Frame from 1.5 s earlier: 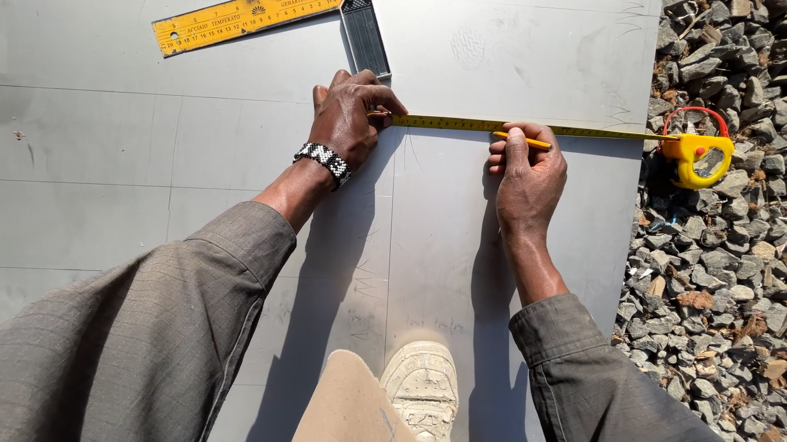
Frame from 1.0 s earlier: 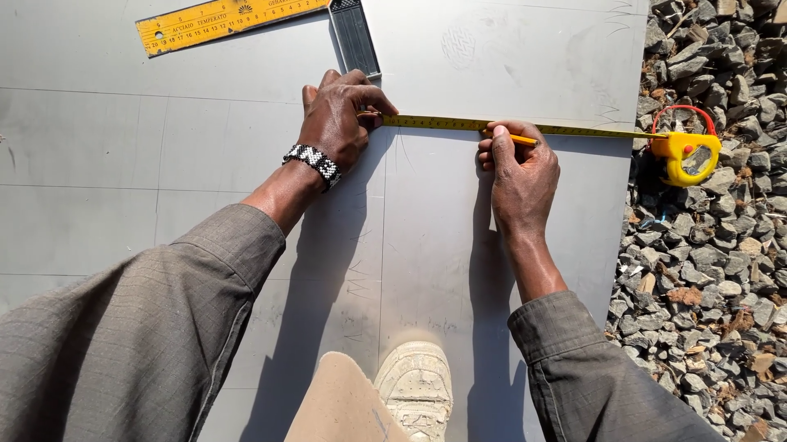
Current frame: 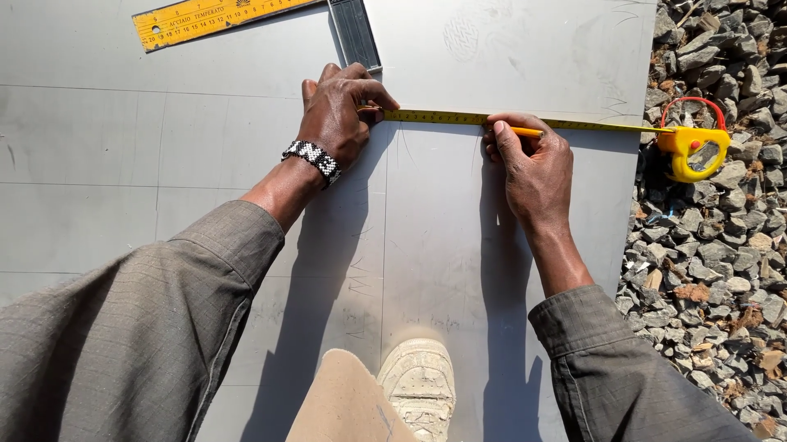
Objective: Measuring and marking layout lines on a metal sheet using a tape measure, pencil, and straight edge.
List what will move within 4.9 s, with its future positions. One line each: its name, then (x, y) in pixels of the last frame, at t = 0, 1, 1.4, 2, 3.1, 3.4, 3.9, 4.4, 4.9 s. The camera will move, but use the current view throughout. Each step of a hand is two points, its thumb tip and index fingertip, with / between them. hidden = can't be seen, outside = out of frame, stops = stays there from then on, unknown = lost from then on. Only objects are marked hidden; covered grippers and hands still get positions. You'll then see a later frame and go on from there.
orange pencil: (515, 130) (524, 127) (526, 128) (528, 132) (549, 129) (545, 128) (543, 128) (548, 124) (539, 127)
right hand: (499, 123)/(485, 127) (515, 117)/(501, 125) (517, 120)/(502, 127) (518, 131)/(504, 144) (538, 118)/(530, 125) (535, 118)/(526, 126) (528, 119)/(519, 124) (534, 116)/(522, 124) (521, 119)/(514, 122)

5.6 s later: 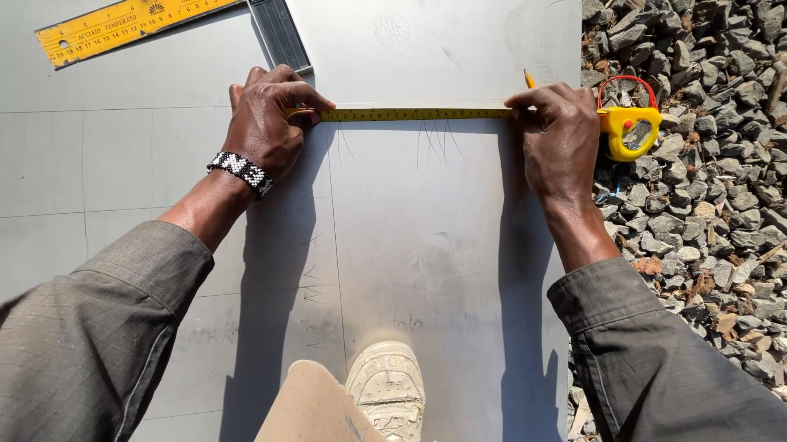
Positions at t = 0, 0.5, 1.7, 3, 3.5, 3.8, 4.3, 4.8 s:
orange pencil: (531, 83) (526, 78) (588, 120) (567, 120) (572, 149) (583, 112) (579, 120) (574, 148)
left hand: (305, 117)/(333, 109) (305, 123)/(338, 112) (424, 113)/(454, 110) (419, 115)/(452, 112) (422, 114)/(451, 112) (428, 111)/(452, 110) (416, 114)/(451, 113) (418, 113)/(452, 113)
right hand: (520, 109)/(512, 96) (512, 108)/(505, 103) (575, 108)/(562, 110) (553, 112)/(543, 112) (571, 163)/(557, 181) (566, 110)/(557, 103) (564, 110)/(557, 110) (568, 155)/(557, 165)

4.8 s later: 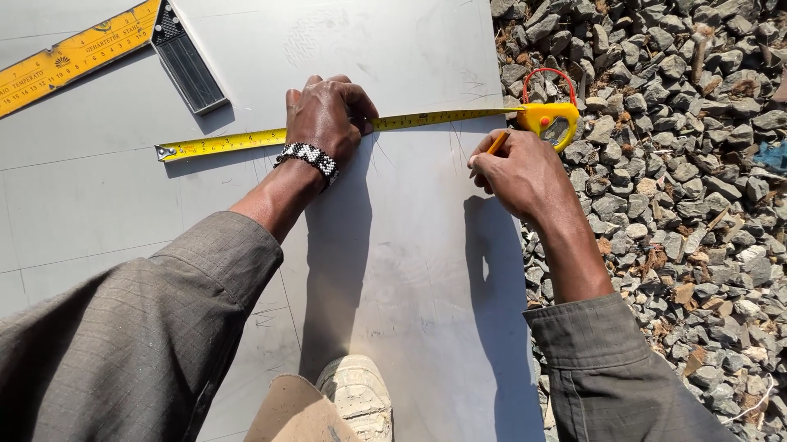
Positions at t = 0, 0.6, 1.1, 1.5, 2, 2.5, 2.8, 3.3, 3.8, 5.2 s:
yellow tape measure: (551, 125) (555, 127) (546, 127) (568, 127) (594, 110) (599, 107) (598, 108) (597, 109) (597, 111) (605, 121)
orange pencil: (492, 149) (497, 121) (589, 106) (569, 95) (596, 93) (603, 92) (600, 93) (599, 94) (599, 97) (605, 105)
left hand: (347, 130)/(380, 125) (353, 129)/(379, 125) (344, 132)/(380, 128) (349, 135)/(376, 136) (388, 121)/(417, 125) (398, 124)/(429, 124) (389, 130)/(428, 125) (388, 130)/(425, 125) (389, 133)/(425, 122) (388, 123)/(414, 121)
right hand: (487, 157)/(481, 167) (477, 114)/(472, 115) (559, 110)/(563, 92) (557, 132)/(561, 114) (574, 114)/(575, 102) (576, 111)/(582, 102) (575, 112)/(580, 102) (572, 111)/(577, 99) (572, 114)/(578, 101) (578, 124)/(581, 113)

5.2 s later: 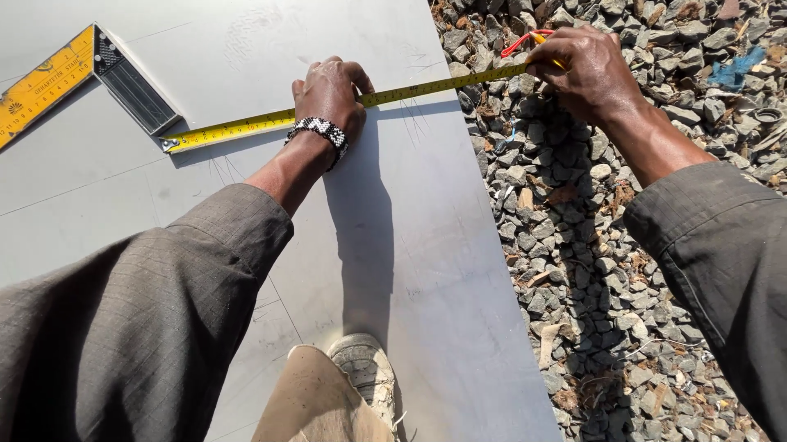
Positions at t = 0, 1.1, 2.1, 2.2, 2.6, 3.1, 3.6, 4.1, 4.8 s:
yellow tape measure: (550, 66) outside outside outside outside outside outside outside outside
orange pencil: (548, 50) outside hidden hidden hidden hidden hidden outside outside
left hand: (342, 108)/(367, 100) outside outside outside outside outside outside outside outside
right hand: (527, 74)/(527, 62) outside outside outside outside outside outside outside outside

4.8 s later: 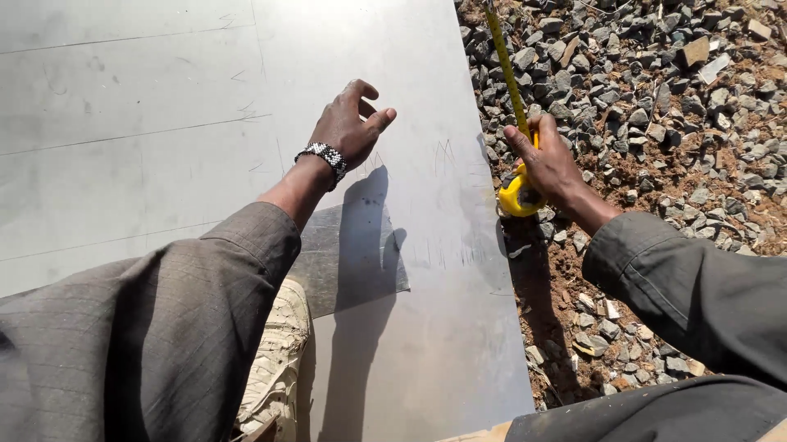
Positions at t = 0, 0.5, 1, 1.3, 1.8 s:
yellow tape measure: (523, 194) (415, 234) (388, 226) (387, 255) (374, 334)
orange pencil: (536, 140) (375, 162) (354, 213) (342, 241) (325, 284)
left hand: (394, 107)/(378, 96) (324, 72)/(303, 57) (316, 90)/(319, 108) (268, 73)/(266, 97) (193, 81)/(230, 123)
right hand: (507, 130)/(520, 131) (356, 176)/(378, 165) (332, 160)/(347, 177) (317, 194)/(330, 205) (318, 325)/(339, 301)

